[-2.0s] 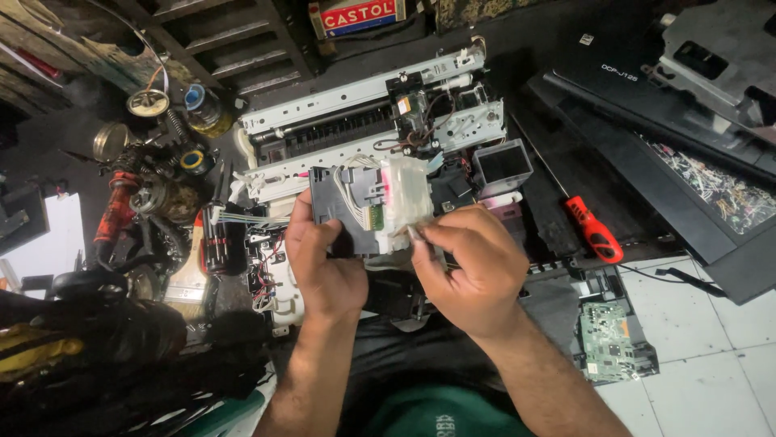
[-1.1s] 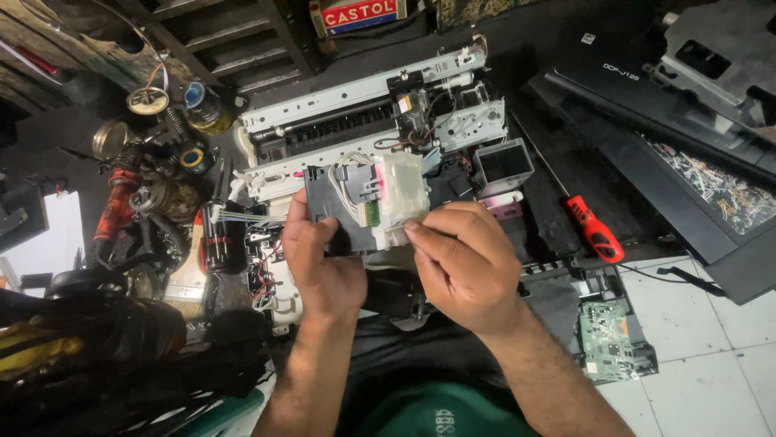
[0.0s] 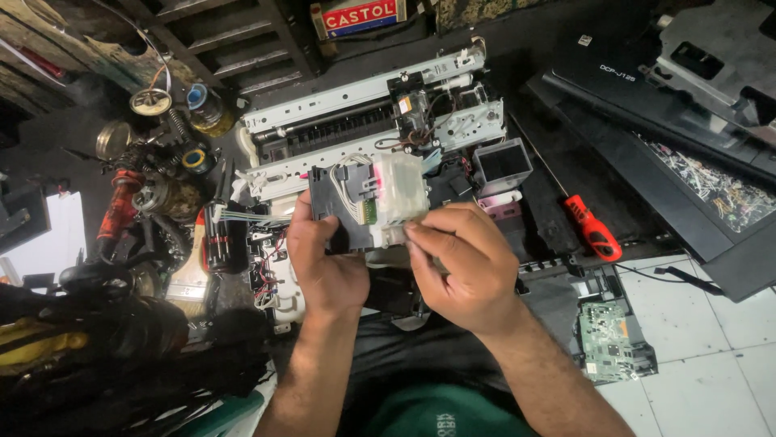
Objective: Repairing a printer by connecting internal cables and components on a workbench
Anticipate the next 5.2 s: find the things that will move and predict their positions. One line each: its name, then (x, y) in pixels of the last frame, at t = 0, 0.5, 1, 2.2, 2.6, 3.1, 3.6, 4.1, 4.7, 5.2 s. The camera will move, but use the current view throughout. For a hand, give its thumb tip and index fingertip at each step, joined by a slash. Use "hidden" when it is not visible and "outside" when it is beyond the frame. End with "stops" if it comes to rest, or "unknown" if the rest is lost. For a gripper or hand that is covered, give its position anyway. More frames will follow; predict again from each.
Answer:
black and white ink cartridge holder assembly: (369, 203) (364, 206) (355, 201) (365, 202) (382, 186) stops
left hand: (331, 219)/(328, 190) (329, 223)/(323, 190) (325, 218)/(313, 187) (326, 208)/(318, 185) (363, 200)/(308, 140) (411, 221)/(321, 133) (413, 219)/(321, 131) (406, 216)/(321, 133) stops
right hand: (411, 229)/(404, 228) (407, 245)/(394, 235) (389, 261)/(377, 229) (418, 229)/(394, 200) (428, 218)/(403, 191) (423, 217)/(396, 206) (422, 219)/(397, 197) (420, 222)/(395, 204) (415, 222)/(398, 209) (409, 233)/(397, 206)

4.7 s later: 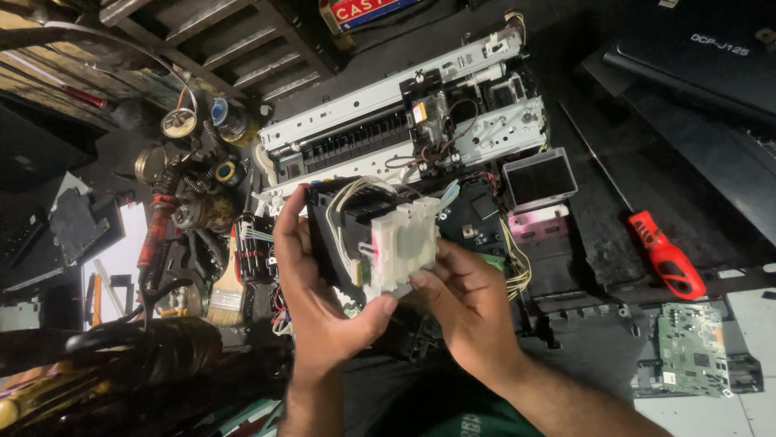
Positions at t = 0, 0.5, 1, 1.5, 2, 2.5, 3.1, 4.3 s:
black and white ink cartridge holder assembly: (375, 240) (376, 241) (373, 240) (374, 245) (388, 249) (387, 251) (385, 251) (380, 249)
left hand: (386, 292)/(301, 188) (384, 295)/(304, 185) (381, 289)/(302, 189) (374, 297)/(308, 189) (406, 316)/(316, 193) (398, 313)/(314, 196) (403, 315)/(312, 196) (386, 309)/(308, 192)
right hand: (414, 276)/(399, 255) (407, 287)/(398, 252) (409, 288)/(397, 249) (413, 286)/(409, 253) (425, 285)/(422, 250) (424, 297)/(423, 251) (415, 296)/(416, 254) (419, 307)/(417, 261)

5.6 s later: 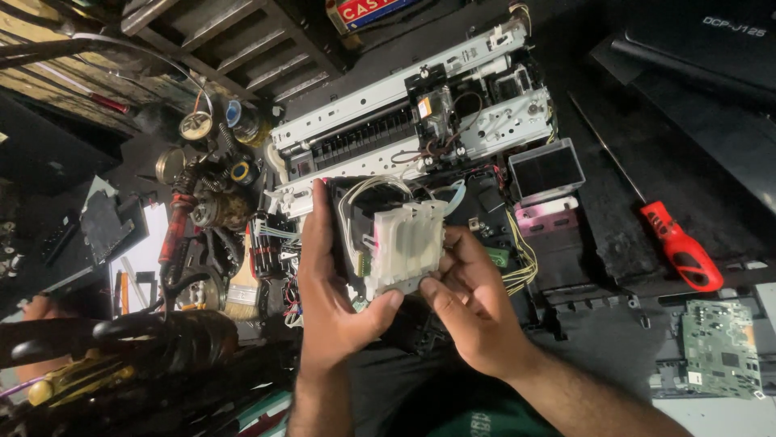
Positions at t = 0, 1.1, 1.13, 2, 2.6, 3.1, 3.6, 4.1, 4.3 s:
black and white ink cartridge holder assembly: (387, 238) (385, 233) (384, 234) (373, 227) (381, 228) (380, 226) stops
left hand: (397, 291)/(314, 181) (386, 284)/(316, 183) (385, 284)/(316, 182) (387, 282)/(292, 186) (394, 286)/(304, 187) (395, 288)/(299, 189) stops
right hand: (426, 282)/(423, 252) (418, 297)/(418, 224) (419, 295)/(416, 223) (426, 285)/(425, 273) (430, 285)/(434, 292) (432, 276)/(430, 294) (432, 280)/(431, 278) (431, 279)/(430, 285) (433, 278)/(434, 269)

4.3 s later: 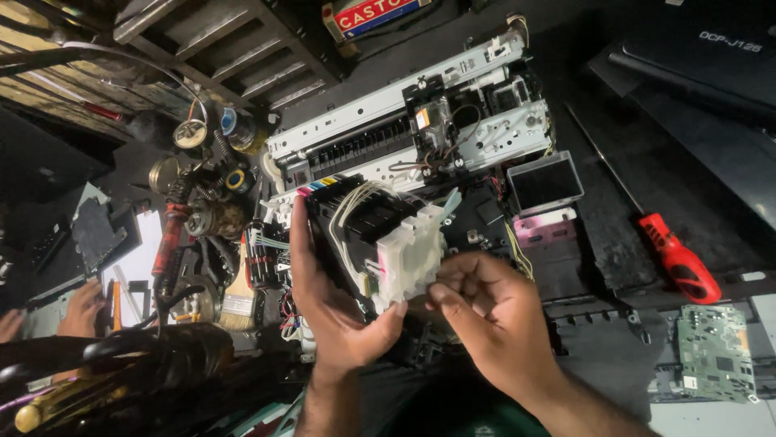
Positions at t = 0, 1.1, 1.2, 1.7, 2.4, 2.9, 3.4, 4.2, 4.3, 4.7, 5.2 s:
black and white ink cartridge holder assembly: (375, 242) (382, 244) (381, 243) (378, 244) (386, 242) (393, 240) (387, 247) (385, 255) (387, 253) (389, 255) (386, 262)
left hand: (394, 301)/(295, 202) (401, 305)/(302, 204) (404, 307)/(302, 204) (403, 307)/(299, 206) (407, 303)/(307, 201) (415, 292)/(319, 193) (404, 299)/(310, 198) (406, 311)/(306, 206) (406, 304)/(308, 209) (408, 307)/(307, 210) (405, 332)/(300, 223)
right hand: (434, 293)/(435, 284) (441, 291)/(442, 278) (439, 289)/(442, 278) (436, 286)/(432, 276) (442, 275)/(445, 245) (439, 278)/(419, 249) (417, 300)/(413, 265) (425, 301)/(414, 268) (425, 296)/(413, 261) (433, 287)/(421, 270) (438, 296)/(425, 268)

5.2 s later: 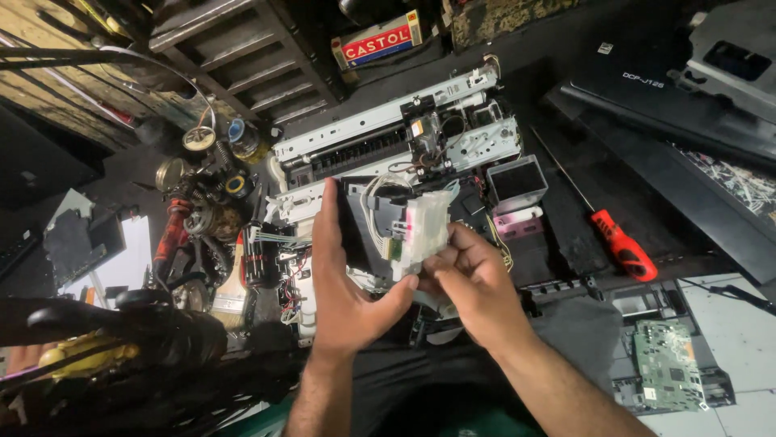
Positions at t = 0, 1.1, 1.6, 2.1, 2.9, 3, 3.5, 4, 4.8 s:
black and white ink cartridge holder assembly: (392, 229) (390, 229) (393, 232) (397, 233) (496, 233) (513, 211) (539, 230) (534, 230) (492, 240)
left hand: (412, 276)/(327, 186) (384, 273)/(320, 190) (396, 275)/(316, 201) (381, 270)/(318, 201) (473, 319)/(471, 244) (438, 294)/(436, 250) (510, 306)/(513, 236) (506, 308)/(493, 230) (526, 317)/(475, 239)
right hand: (431, 266)/(421, 243) (436, 261)/(427, 232) (437, 259)/(429, 227) (486, 246)/(491, 185) (541, 184)/(511, 163) (557, 175)/(538, 176) (575, 188)/(537, 177) (603, 166)/(535, 168) (527, 247)/(519, 157)

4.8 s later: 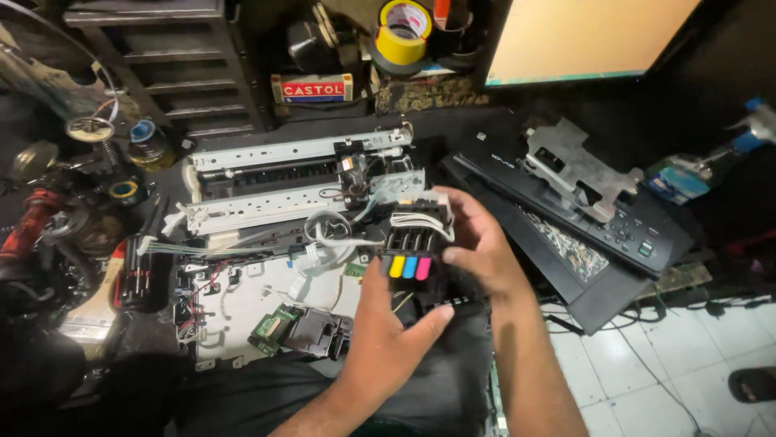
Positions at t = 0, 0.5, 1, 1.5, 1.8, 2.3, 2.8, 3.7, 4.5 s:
black and white ink cartridge holder assembly: (417, 249) (351, 233) (341, 231) (340, 229) (330, 223) (300, 238) (302, 256) (305, 251) (324, 268)
small green circuit board with white cable: (355, 269) (355, 269) (355, 269) (355, 269) (355, 269) (355, 269) (365, 288) (402, 259) (470, 249)
left hand: (443, 306)/(405, 246) (312, 236)/(310, 203) (298, 227)/(320, 201) (352, 234)/(326, 210) (337, 219)/(315, 206) (294, 231)/(280, 203) (305, 269)/(278, 224) (304, 256)/(285, 225) (322, 272)/(299, 244)
right hand: (444, 253)/(435, 191) (413, 293)/(402, 227) (398, 301)/(385, 250) (414, 272)/(384, 246) (412, 272)/(395, 232) (413, 259)/(413, 250) (385, 284)/(387, 274) (425, 277)/(418, 253) (497, 241)/(500, 218)

